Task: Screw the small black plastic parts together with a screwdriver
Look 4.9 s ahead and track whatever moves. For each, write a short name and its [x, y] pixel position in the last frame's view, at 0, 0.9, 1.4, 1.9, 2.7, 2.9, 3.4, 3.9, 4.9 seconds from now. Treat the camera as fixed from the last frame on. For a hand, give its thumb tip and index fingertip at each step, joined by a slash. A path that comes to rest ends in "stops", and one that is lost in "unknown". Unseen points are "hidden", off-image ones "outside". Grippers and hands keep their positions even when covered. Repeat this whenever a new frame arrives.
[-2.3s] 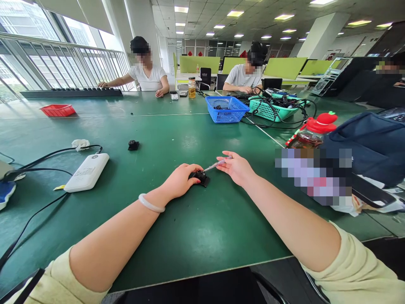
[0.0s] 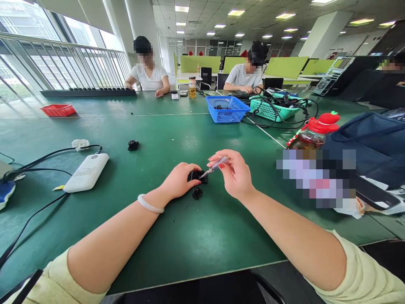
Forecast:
small clear-handled screwdriver: [215, 165] [207, 172] [225, 159] [220, 160] [221, 161] stops
square black plastic part: [199, 177] [199, 176] [200, 175] [200, 175] [195, 175] [190, 170] [124, 155] [122, 157] [122, 157]
left hand: [200, 182]/[201, 173] [199, 181]/[201, 172] [198, 174]/[203, 166] [187, 169]/[189, 169] [200, 179]/[201, 172] [194, 173]/[194, 167] [126, 156]/[126, 151] [119, 164]/[115, 155] [116, 145]/[115, 142]
right hand: [220, 164]/[215, 157] [209, 171]/[201, 167] [233, 159]/[236, 148] [222, 157]/[218, 149] stops

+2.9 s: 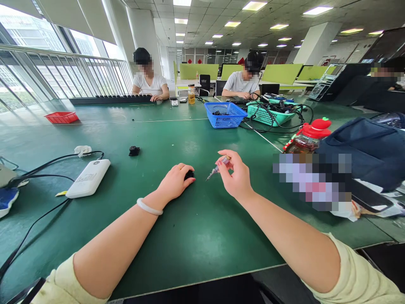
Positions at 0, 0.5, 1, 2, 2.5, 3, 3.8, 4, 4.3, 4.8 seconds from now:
square black plastic part: [190, 175] [126, 160] [124, 162] [124, 162] [124, 162] hidden hidden hidden hidden hidden
left hand: [194, 177]/[194, 172] [128, 161]/[128, 156] [121, 169]/[117, 160] [118, 151]/[118, 148] [116, 157]/[116, 150] [119, 159]/[118, 156] [117, 159]/[115, 155] [117, 160]/[117, 155] [120, 160]/[119, 158] [126, 169]/[118, 165]

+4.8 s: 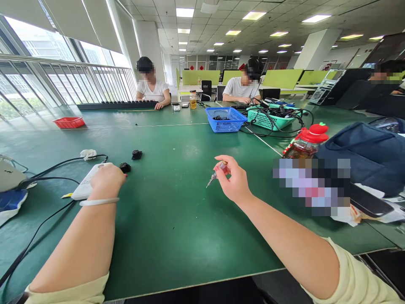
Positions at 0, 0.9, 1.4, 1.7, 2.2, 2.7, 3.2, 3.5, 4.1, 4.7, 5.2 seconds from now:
small clear-handled screwdriver: [216, 172] [216, 173] [216, 174] [215, 174] [215, 174] [212, 176] [218, 172] [210, 182] [210, 188] [210, 190] [202, 208]
square black plastic part: hidden [126, 163] [126, 164] [127, 163] [128, 165] [186, 173] [197, 184] stops
left hand: [129, 172]/[122, 168] [129, 166]/[120, 162] [130, 167]/[122, 164] [129, 166]/[123, 165] [134, 166]/[123, 163] [188, 175]/[189, 168] [201, 190]/[202, 175] [201, 191]/[204, 179] [201, 190]/[206, 184] [201, 189]/[206, 183] [197, 189]/[205, 181]
right hand: [218, 168]/[215, 161] [217, 169]/[214, 161] [217, 168]/[214, 162] [216, 169]/[213, 162] [216, 169]/[213, 163] [212, 174]/[207, 165] [218, 174]/[216, 170] [214, 182]/[210, 179] [211, 189]/[203, 187] [212, 192]/[208, 193] [196, 211]/[197, 211]

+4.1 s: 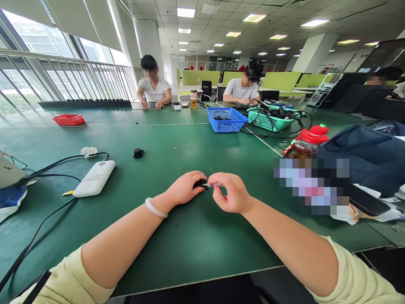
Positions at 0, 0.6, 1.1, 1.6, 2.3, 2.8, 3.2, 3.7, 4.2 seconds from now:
small clear-handled screwdriver: [214, 185] [215, 188] [206, 205] [213, 199] [219, 177] [220, 184] [219, 188] [210, 207] [217, 184]
left hand: [204, 188]/[208, 182] [203, 187]/[208, 182] [199, 187]/[207, 179] [200, 187]/[206, 177] [202, 188]/[206, 177] [203, 187]/[206, 178] [203, 187]/[206, 179] [200, 187]/[205, 177] [202, 186]/[200, 176]
right hand: [215, 187]/[208, 185] [216, 189]/[213, 190] [200, 208]/[201, 208] [202, 197]/[205, 200] [223, 161]/[220, 178] [219, 179]/[218, 189] [215, 184]/[217, 193] [197, 208]/[207, 206] [211, 181]/[213, 190]

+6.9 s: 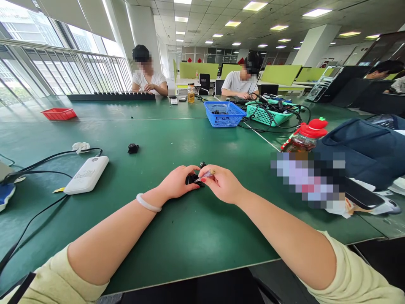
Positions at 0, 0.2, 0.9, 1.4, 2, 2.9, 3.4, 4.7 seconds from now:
small clear-handled screwdriver: [205, 176] [205, 176] [214, 162] [212, 166] [216, 164] [214, 167] [212, 169] [210, 171]
square black plastic part: [194, 179] [193, 179] [196, 178] [196, 178] [195, 177] [122, 160] hidden hidden
round black plastic cap: [202, 165] [202, 165] [202, 165] [198, 171] hidden hidden hidden hidden
left hand: [200, 186]/[200, 174] [200, 185]/[201, 173] [183, 170]/[184, 169] [186, 175]/[187, 173] [195, 179]/[199, 180] [123, 165]/[125, 158] [130, 157]/[129, 156] [109, 152]/[107, 159]
right hand: [202, 177]/[201, 180] [199, 179]/[201, 181] [212, 163]/[211, 164] [210, 164]/[210, 170] [214, 160]/[215, 167] [212, 162]/[213, 170] [209, 165]/[211, 173] [209, 166]/[210, 174]

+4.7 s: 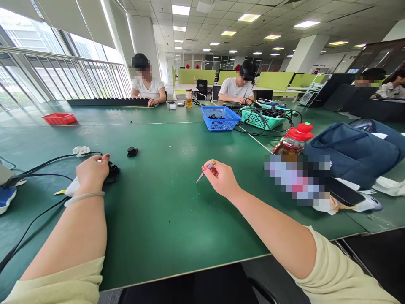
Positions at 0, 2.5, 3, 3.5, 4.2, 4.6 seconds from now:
small clear-handled screwdriver: [205, 171] [206, 170] [205, 171] [205, 171] [206, 169] [211, 165]
square black plastic part: hidden hidden hidden [120, 164] [124, 160] [189, 173]
left hand: [109, 155]/[107, 162] [123, 164]/[109, 163] [125, 163]/[116, 166] [125, 163]/[115, 166] [129, 161]/[122, 157] [190, 176]/[195, 164]
right hand: [204, 167]/[205, 174] [204, 167]/[205, 175] [204, 167]/[205, 174] [203, 167]/[205, 175] [204, 166]/[205, 173] [209, 164]/[208, 165]

